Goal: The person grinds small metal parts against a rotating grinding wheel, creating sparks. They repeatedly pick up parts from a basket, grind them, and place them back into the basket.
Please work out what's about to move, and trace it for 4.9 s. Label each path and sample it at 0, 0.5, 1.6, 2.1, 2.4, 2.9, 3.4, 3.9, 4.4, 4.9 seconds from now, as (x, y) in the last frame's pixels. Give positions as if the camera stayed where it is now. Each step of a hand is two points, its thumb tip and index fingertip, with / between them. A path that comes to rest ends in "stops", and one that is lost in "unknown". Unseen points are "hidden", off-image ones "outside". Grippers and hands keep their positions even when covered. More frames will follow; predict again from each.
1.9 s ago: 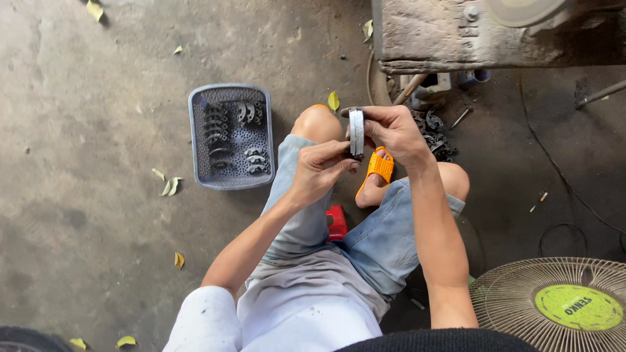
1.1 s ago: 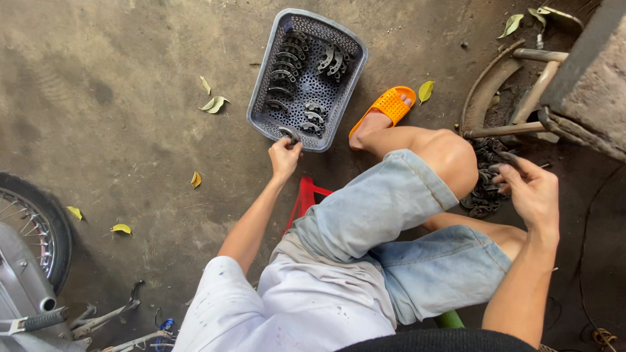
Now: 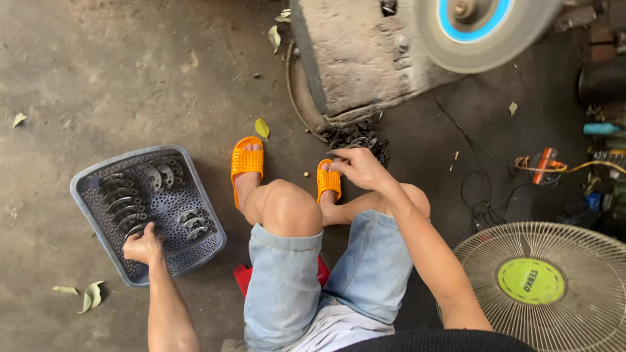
curved metal brake shoe: (137, 228) (123, 184) hidden hidden hidden hidden hidden hidden hidden hidden
curved metal brake shoe: hidden hidden hidden hidden hidden hidden hidden hidden (403, 163) (391, 168)
left hand: (149, 223)/(144, 233) (150, 188)/(146, 189) (364, 72)/(326, 75) (374, 89)/(339, 86) (331, 104)/(318, 97) (341, 122)/(321, 112) (322, 77)/(293, 79) (325, 47)/(294, 62) (367, 52)/(353, 41) (391, 59)/(380, 48)
right hand: (334, 163)/(332, 161) (373, 177)/(369, 173) (505, 284)/(500, 282) (497, 293)/(487, 291) (509, 335)/(501, 334) outside (455, 312)/(450, 309) (451, 213)/(442, 212) (423, 189)/(423, 186) (380, 175)/(387, 180)

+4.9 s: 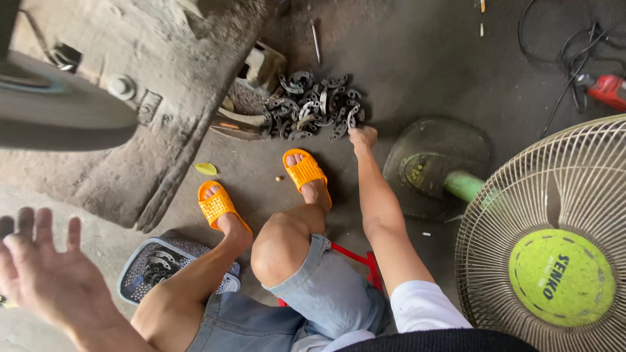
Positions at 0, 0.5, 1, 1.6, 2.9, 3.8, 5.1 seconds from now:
curved metal brake shoe: (353, 119) (349, 152) (246, 204) (163, 117) (108, 120) (100, 127) (110, 118)
left hand: (12, 235)/(5, 220) (14, 292)/(33, 288) (233, 244)/(232, 224) (143, 156)/(148, 149) (75, 142)/(86, 152) (83, 159)/(90, 164) (102, 143)/(112, 151)
right hand: (351, 131)/(359, 134) (354, 145)/(354, 140) (251, 193)/(257, 200) (167, 126)/(168, 114) (111, 118)/(121, 119) (105, 124)/(111, 123) (126, 106)/(130, 103)

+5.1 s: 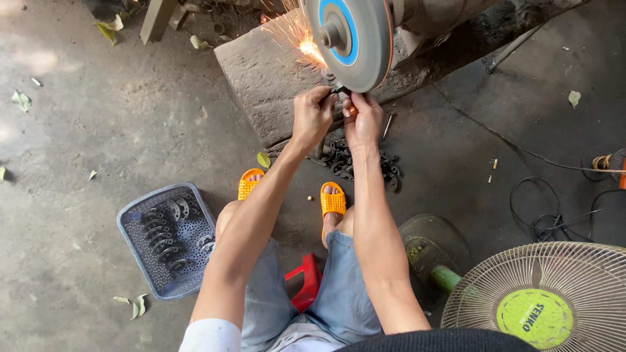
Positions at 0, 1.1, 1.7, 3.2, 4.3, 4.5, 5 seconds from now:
left hand: (333, 96)/(335, 102) (323, 102)/(322, 113) (323, 99)/(320, 110) (327, 98)/(327, 105) (321, 106)/(322, 106) (322, 106)/(322, 111) (318, 106)/(313, 116)
right hand: (353, 88)/(354, 88) (343, 90)/(340, 93) (343, 89)/(341, 91) (349, 85)/(343, 90) (341, 94)/(338, 92) (339, 90)/(335, 92) (336, 89)/(331, 91)

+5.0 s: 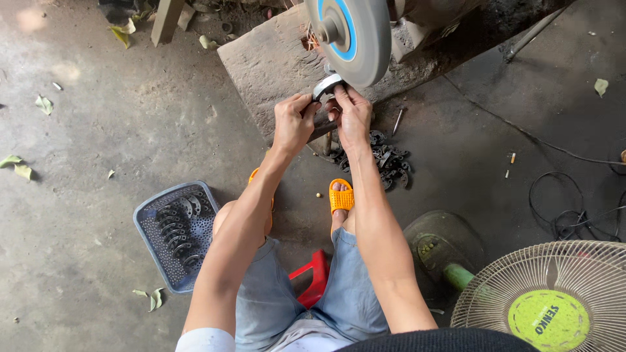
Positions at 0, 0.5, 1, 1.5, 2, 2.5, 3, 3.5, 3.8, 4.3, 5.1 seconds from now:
curved metal brake shoe: (327, 85) (326, 83) (329, 86) (333, 85) (336, 83) (327, 79) (345, 90) (348, 90) (341, 89) (334, 89) (348, 90)
left hand: (318, 104)/(314, 114) (318, 97)/(315, 107) (317, 99)/(318, 101) (327, 92)/(326, 98) (331, 90)/(329, 97) (318, 92)/(314, 102) (337, 98)/(336, 101) (343, 93)/(345, 95) (335, 99)/(337, 101) (321, 103)/(324, 106) (341, 95)/(343, 99)
right hand: (336, 86)/(331, 88) (338, 83)/(333, 86) (340, 89)/(336, 87) (350, 85)/(345, 87) (353, 83)/(348, 85) (340, 82)/(334, 85) (358, 91)/(358, 91) (365, 82)/(362, 84) (354, 83)/(352, 88) (342, 90)/(340, 92) (362, 84)/(361, 87)

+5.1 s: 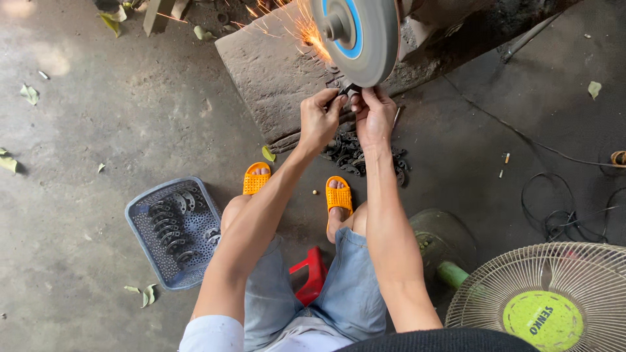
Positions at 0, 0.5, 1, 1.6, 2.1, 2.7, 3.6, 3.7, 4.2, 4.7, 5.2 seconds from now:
curved metal brake shoe: (349, 89) (353, 89) (352, 92) (345, 90) (340, 87) (332, 80) (333, 85) (339, 86) (341, 83) (344, 83) (317, 86)
left hand: (342, 95)/(344, 98) (349, 90)/(352, 94) (347, 95)/(349, 90) (338, 99)/(342, 95) (325, 94)/(328, 92) (323, 87)/(323, 93) (317, 96)/(318, 94) (328, 95)/(329, 93) (333, 88)/(331, 91) (335, 88)/(334, 95) (300, 100)/(303, 96)
right hand: (364, 83)/(362, 86) (373, 80)/(369, 82) (368, 82)/(364, 87) (360, 84)/(356, 89) (349, 90)/(347, 89) (345, 80)/(342, 83) (340, 87)/(337, 85) (353, 85)/(348, 85) (354, 84)/(351, 82) (359, 81)/(355, 82) (324, 89)/(323, 88)

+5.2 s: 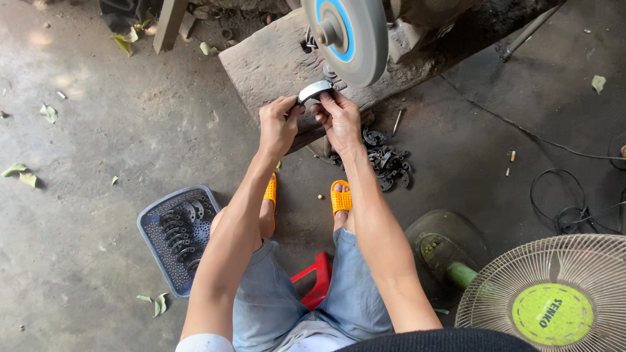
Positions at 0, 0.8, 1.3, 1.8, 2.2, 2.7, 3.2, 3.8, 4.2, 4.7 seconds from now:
curved metal brake shoe: (314, 90) (324, 85) (322, 83) (319, 88) (326, 84) (327, 83) (319, 83) (341, 93) (343, 89) (339, 86)
left hand: (299, 104)/(301, 100) (314, 101)/(316, 102) (312, 99)/(314, 100) (304, 99)/(306, 96) (313, 99)/(317, 95) (317, 95)/(319, 97) (301, 95)/(304, 96) (325, 101)/(324, 106) (334, 87)/(333, 93) (330, 85)/(329, 93)
right hand: (321, 92)/(320, 92) (332, 87)/(329, 86) (329, 86)/(327, 87) (327, 92)/(324, 90) (335, 87)/(332, 86) (340, 87)/(336, 86) (326, 88)/(322, 88) (347, 99)/(346, 98) (353, 93)/(349, 96) (350, 90)/(346, 96)

